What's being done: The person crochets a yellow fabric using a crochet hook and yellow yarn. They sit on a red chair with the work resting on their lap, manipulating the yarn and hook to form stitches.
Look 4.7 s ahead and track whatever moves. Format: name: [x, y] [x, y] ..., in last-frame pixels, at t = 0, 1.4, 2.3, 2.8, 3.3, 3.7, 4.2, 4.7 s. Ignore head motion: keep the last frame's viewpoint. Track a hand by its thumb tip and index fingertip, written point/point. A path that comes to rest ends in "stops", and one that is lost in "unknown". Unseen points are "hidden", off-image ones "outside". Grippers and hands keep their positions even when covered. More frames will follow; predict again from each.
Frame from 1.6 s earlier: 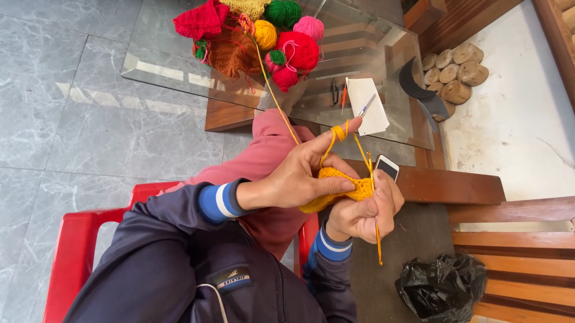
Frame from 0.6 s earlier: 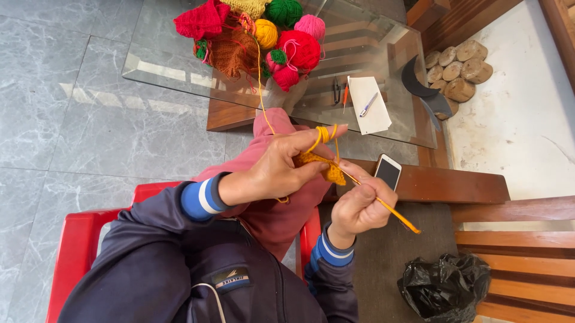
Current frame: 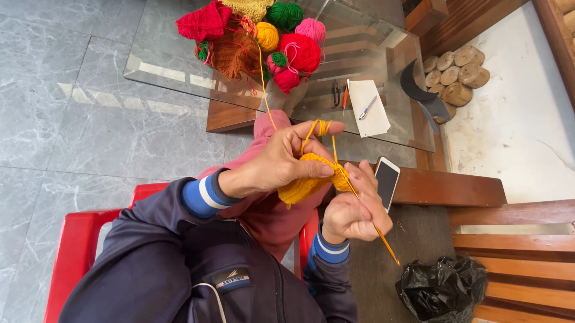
gold crochet hook: [367, 214] [385, 213] [384, 212] [375, 200] [373, 205] [383, 214] [379, 218] [376, 222]
yellow crocheted fabric: [314, 179] [329, 194] [312, 188] [323, 192] [317, 191] [299, 193] [300, 197] [288, 206]
left hand: [332, 175]/[341, 127] [356, 199]/[349, 105] [335, 175]/[352, 120] [338, 185]/[349, 127] [337, 177]/[347, 127] [323, 178]/[345, 144] [328, 190]/[349, 151] [315, 190]/[352, 164]
right hand: [368, 222]/[361, 200] [383, 200]/[374, 198] [387, 208]/[380, 197] [379, 201]/[368, 190] [375, 209]/[367, 192] [392, 218]/[375, 203] [384, 221]/[369, 206] [384, 231]/[368, 212]

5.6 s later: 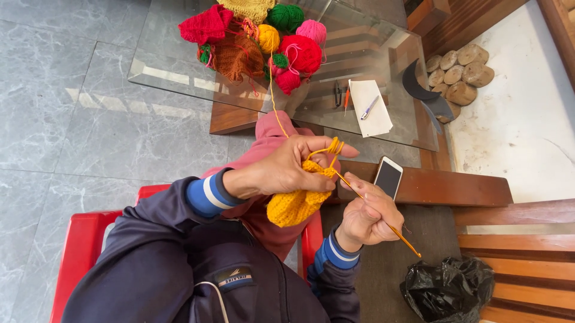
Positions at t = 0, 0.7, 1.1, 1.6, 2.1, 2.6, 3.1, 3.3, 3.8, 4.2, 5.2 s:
gold crochet hook: [377, 213] [377, 210] [378, 201] [364, 179] [381, 186] [391, 191] [376, 202] [390, 190] [392, 189] [374, 195] [383, 202]
yellow crocheted fabric: [298, 197] [288, 201] [282, 204] [321, 182] [327, 200] [334, 207] [333, 186] [330, 180] [324, 175] [320, 168] [309, 178]
left hand: [336, 188]/[356, 150] [319, 195]/[345, 167] [318, 186]/[340, 165] [348, 181]/[333, 109] [320, 148]/[298, 154] [313, 177]/[346, 154] [346, 188]/[355, 140] [341, 183]/[353, 133] [332, 175]/[347, 134] [334, 170]/[343, 139] [329, 171]/[339, 144]
right hand: [379, 217]/[366, 202] [388, 215]/[370, 204] [392, 205]/[372, 197] [366, 176]/[354, 173] [392, 184]/[376, 185] [403, 191]/[386, 190] [382, 206]/[376, 190] [400, 194]/[385, 185] [396, 187]/[379, 181] [368, 187]/[360, 179] [391, 207]/[377, 198]

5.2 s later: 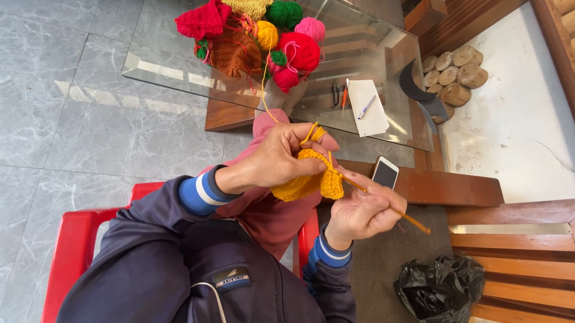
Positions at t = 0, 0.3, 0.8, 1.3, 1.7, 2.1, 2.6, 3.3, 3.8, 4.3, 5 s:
gold crochet hook: [381, 202] [362, 178] [373, 192] [363, 213] [379, 194] [389, 211] [391, 201] [365, 191] [368, 195] [382, 207] [383, 210]
yellow crocheted fabric: [307, 178] [315, 179] [320, 219] [315, 190] [316, 190] [310, 188] [316, 188] [322, 183] [313, 185] [303, 195] [300, 205]
left hand: [328, 170]/[338, 143] [337, 179]/[342, 153] [322, 165]/[345, 116] [343, 178]/[328, 99] [337, 191]/[337, 110] [333, 178]/[347, 112] [333, 176]/[349, 118] [344, 180]/[343, 116] [337, 176]/[331, 100] [328, 176]/[344, 121] [322, 181]/[347, 137]
right hand: [389, 207]/[375, 198] [366, 177]/[353, 174] [384, 190]/[364, 192] [355, 188]/[358, 182] [389, 202]/[372, 189] [395, 215]/[380, 205] [401, 205]/[387, 198] [364, 188]/[355, 181] [369, 198]/[357, 180] [390, 211]/[375, 196] [394, 218]/[375, 203]

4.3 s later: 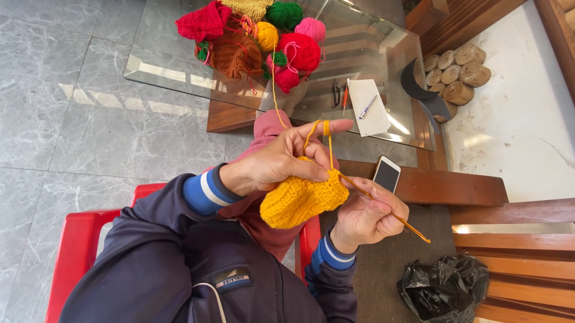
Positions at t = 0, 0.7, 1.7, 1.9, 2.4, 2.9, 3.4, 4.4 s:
gold crochet hook: [383, 207] [383, 211] [378, 210] [379, 210] [395, 198] [382, 189] [392, 195] [388, 183]
yellow crocheted fabric: [303, 196] [300, 206] [292, 201] [293, 203] [311, 190] [322, 197] [339, 209] [322, 190]
left hand: [328, 177]/[344, 122] [321, 182]/[347, 137] [313, 181]/[345, 152] [315, 181]/[348, 152] [337, 189]/[355, 155] [336, 178]/[349, 156] [328, 190]/[331, 104] [330, 170]/[334, 101]
right hand: [391, 211]/[375, 197] [394, 219]/[376, 204] [390, 217]/[373, 202] [388, 216]/[372, 202] [407, 203]/[390, 195] [383, 184]/[369, 181] [401, 194]/[386, 191] [401, 185]/[384, 180]

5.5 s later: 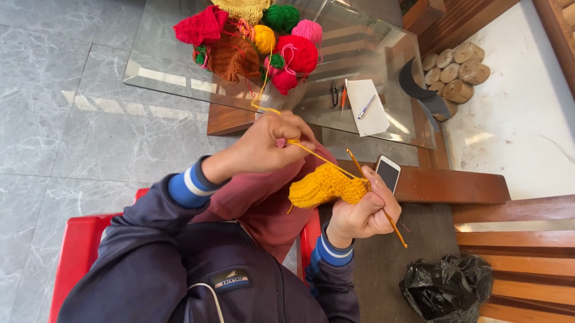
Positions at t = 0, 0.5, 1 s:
gold crochet hook: [376, 198] [370, 205] [377, 186]
left hand: [310, 150]/[287, 158] [341, 188]/[351, 121] [337, 179]/[348, 133]
right hand: [384, 200]/[376, 187] [374, 211]/[368, 198] [390, 194]/[379, 181]

